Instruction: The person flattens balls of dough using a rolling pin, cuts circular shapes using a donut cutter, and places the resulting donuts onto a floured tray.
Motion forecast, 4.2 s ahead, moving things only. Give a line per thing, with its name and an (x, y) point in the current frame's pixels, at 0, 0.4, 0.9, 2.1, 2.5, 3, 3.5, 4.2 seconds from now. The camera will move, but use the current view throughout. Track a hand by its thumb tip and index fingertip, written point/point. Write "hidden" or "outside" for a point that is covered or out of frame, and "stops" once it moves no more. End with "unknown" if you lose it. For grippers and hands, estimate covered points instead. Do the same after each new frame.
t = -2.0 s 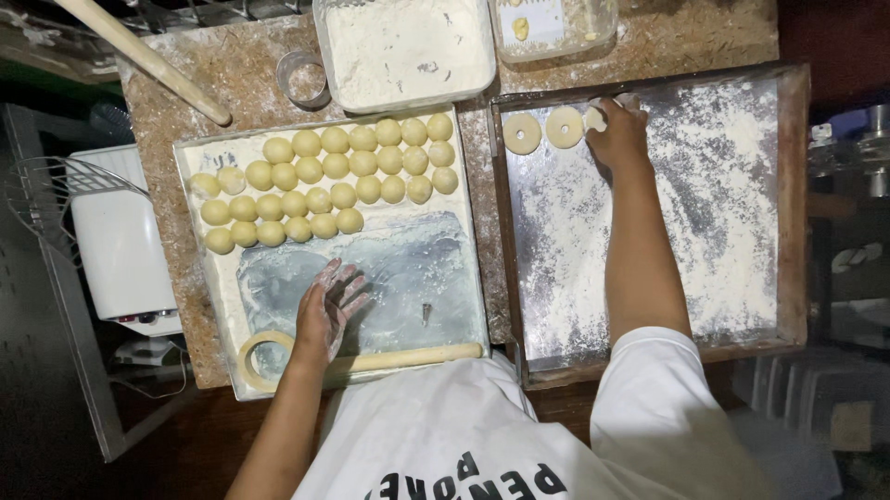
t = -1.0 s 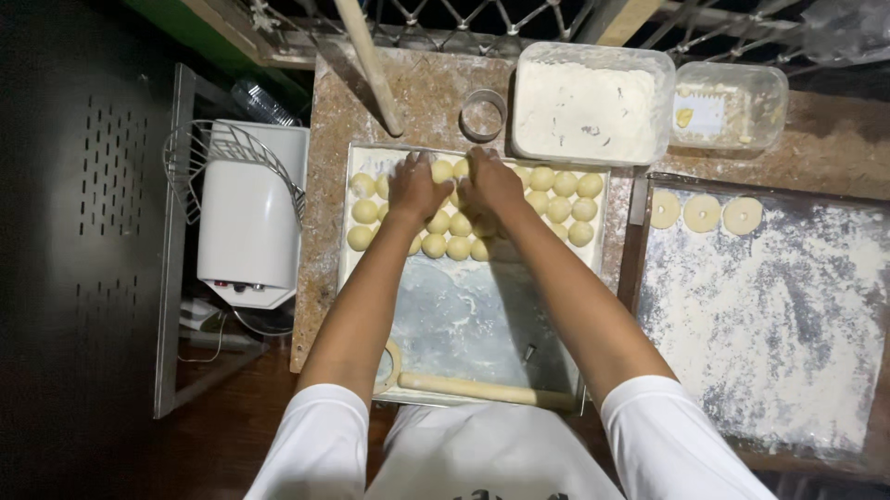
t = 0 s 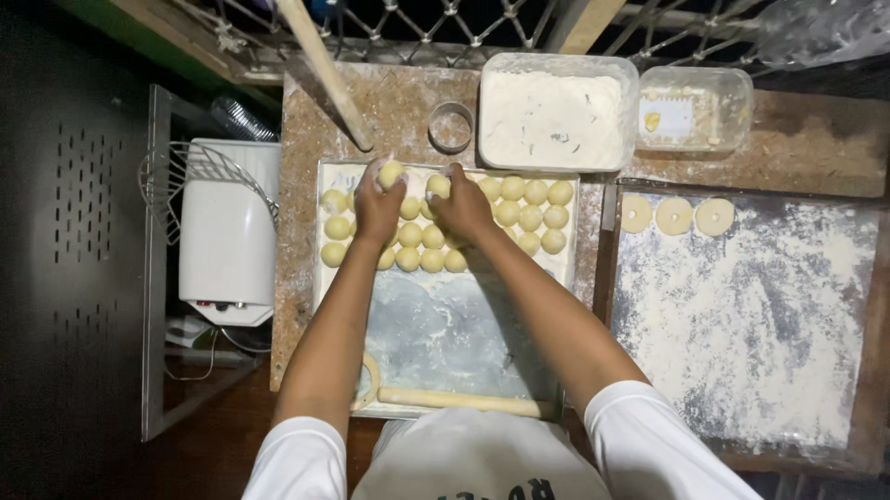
yellow dough ball: (391, 175) (406, 139) hidden hidden (468, 252) (471, 325) stops
yellow dough ball: (438, 185) (474, 157) hidden (526, 138) (496, 133) (512, 305) (528, 309) (527, 308)
left hand: (401, 177)/(385, 156) (420, 139)/(403, 120) (512, 126)/(510, 124) (522, 133)/(514, 120) (485, 258)/(479, 235) (444, 231)/(445, 204) (445, 186)/(441, 182) (452, 167)/(438, 153)
right hand: (432, 198)/(447, 173) (472, 178)/(476, 147) (573, 141)/(579, 131) (523, 154)/(528, 138) (496, 143)/(495, 123) (512, 316)/(507, 289) (537, 306)/(539, 288) (536, 315)/(550, 294)

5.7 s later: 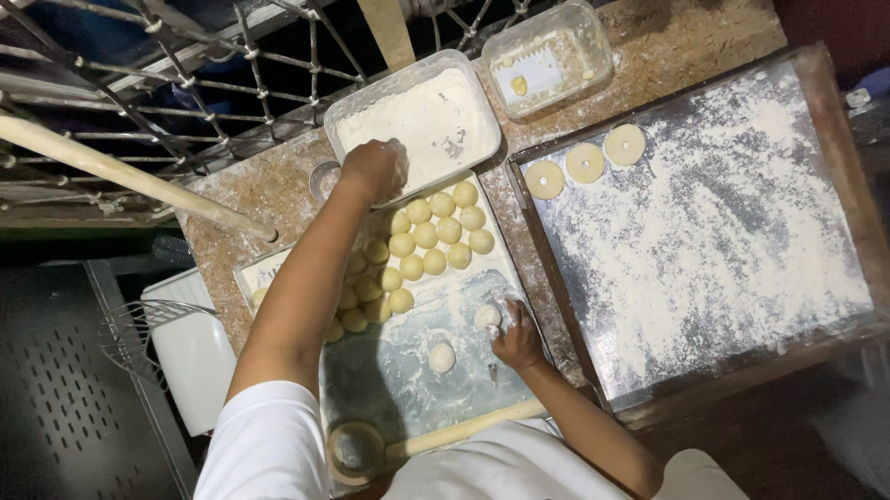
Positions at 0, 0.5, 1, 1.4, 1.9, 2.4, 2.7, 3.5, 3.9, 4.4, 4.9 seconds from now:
yellow dough ball: (441, 357) (441, 357) (436, 365) (435, 360) (404, 362) (401, 370) (405, 376) (421, 352) (421, 353) (422, 346) (422, 346)
yellow dough ball: (487, 318) (486, 320) (482, 323) (482, 323) (482, 323) (482, 323) (483, 325) (466, 328) stops
yellow dough ball: hidden (373, 163) (387, 379) (375, 382) (359, 381) (367, 380) (363, 382) (354, 385) (354, 385) (361, 386) (366, 382)
left hand: (392, 173)/(396, 162) (386, 168)/(381, 156) (402, 383)/(386, 356) (384, 402)/(368, 365) (369, 401)/(348, 361) (367, 396)/(368, 365) (393, 408)/(382, 368) (419, 376)/(425, 346) (415, 391)/(413, 352) (365, 397)/(361, 362) (370, 396)/(366, 360)
right hand: (489, 326)/(501, 302) (477, 343)/(484, 304) (444, 385)/(420, 371) (447, 377)/(430, 351) (415, 377)/(402, 349) (422, 381)/(403, 351) (499, 349)/(467, 330) (472, 352)/(455, 326) (474, 359)/(454, 330) (494, 381)/(486, 336) (518, 433)/(520, 403)

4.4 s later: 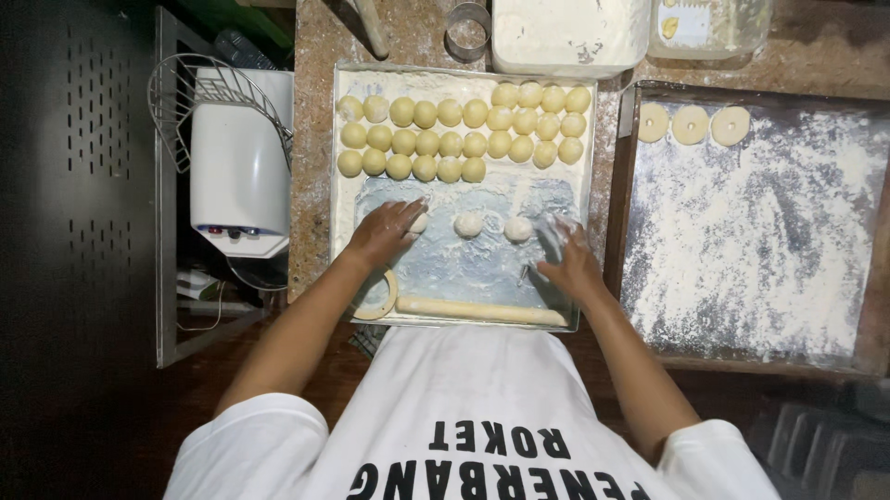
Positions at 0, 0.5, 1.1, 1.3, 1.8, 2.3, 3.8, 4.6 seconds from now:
short wooden rolling pin: (481, 311) (470, 307) (474, 255) (472, 232) (474, 225) (479, 232) (490, 212) (487, 244)
left hand: (414, 234)/(425, 201) (417, 237)/(429, 202) (429, 243)/(414, 245) (422, 219)/(408, 218) (420, 206)/(414, 203) (458, 206)/(451, 180) (491, 190)/(464, 136) (476, 242)/(457, 186)
right hand: (537, 269)/(549, 226) (532, 326)/(541, 305) (535, 259)/(551, 263) (532, 223)/(545, 235) (533, 213)/(542, 219) (517, 210)/(530, 185) (518, 188)/(552, 157) (513, 242)/(541, 211)

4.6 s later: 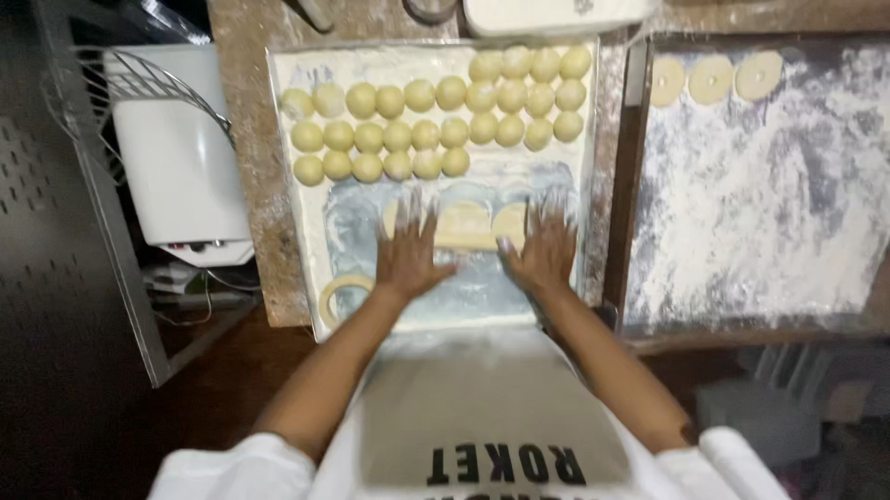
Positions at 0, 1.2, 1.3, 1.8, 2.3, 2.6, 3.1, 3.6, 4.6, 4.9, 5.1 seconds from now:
short wooden rolling pin: (474, 240) (474, 253) (471, 255) (464, 303) (464, 303) (464, 303) (476, 302) (479, 288) (480, 208) (479, 226) (479, 217)
left hand: (461, 256)/(434, 192) (458, 303)/(432, 244) (449, 298)/(426, 247) (399, 234)/(404, 207) (387, 236)/(383, 225) (442, 259)/(439, 229) (452, 309)/(449, 276) (440, 309)/(441, 289) (476, 206)/(447, 133) (472, 256)/(449, 186) (470, 265)/(445, 195)
right hand: (503, 236)/(533, 200) (510, 279)/(537, 238) (506, 282)/(530, 243) (466, 234)/(461, 203) (476, 240)/(473, 215) (524, 247)/(525, 216) (528, 243)/(541, 233) (537, 247)/(551, 221) (507, 184)/(552, 142) (505, 235)/(540, 192) (509, 235)/(542, 194)

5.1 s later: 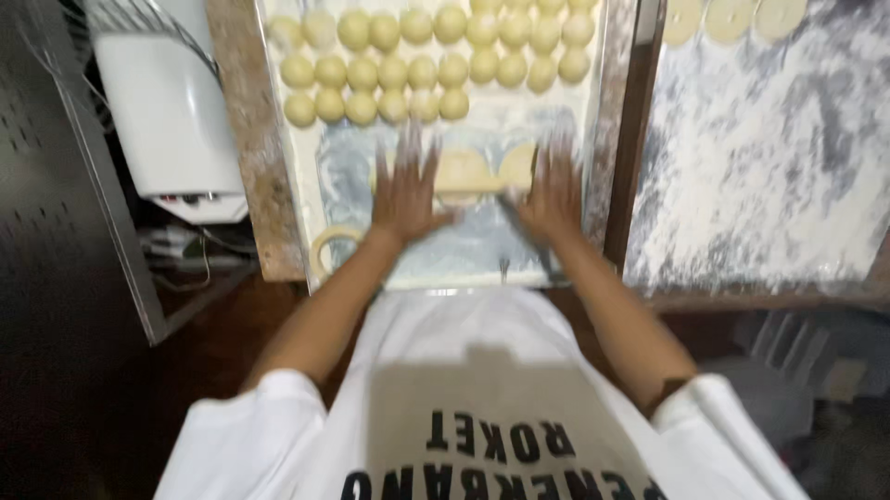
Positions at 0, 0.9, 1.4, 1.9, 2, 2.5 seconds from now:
yellow dough ball: (388, 172) (393, 188) (399, 207) (397, 188) (367, 177) (376, 169)
short wooden rolling pin: (476, 185) (463, 268) (460, 265) (462, 254) (468, 269) (470, 264)
beige ring cutter: (339, 254) (388, 188) (396, 207) (393, 187) (364, 181) (374, 173)
left hand: (465, 227)/(441, 156) (420, 223)/(382, 167) (417, 222)/(366, 181) (418, 217)/(364, 175) (406, 210)/(341, 179) (413, 209)/(348, 180)
right hand: (507, 203)/(540, 159) (513, 260)/(534, 229) (516, 256)/(535, 225) (524, 256)/(539, 225) stops

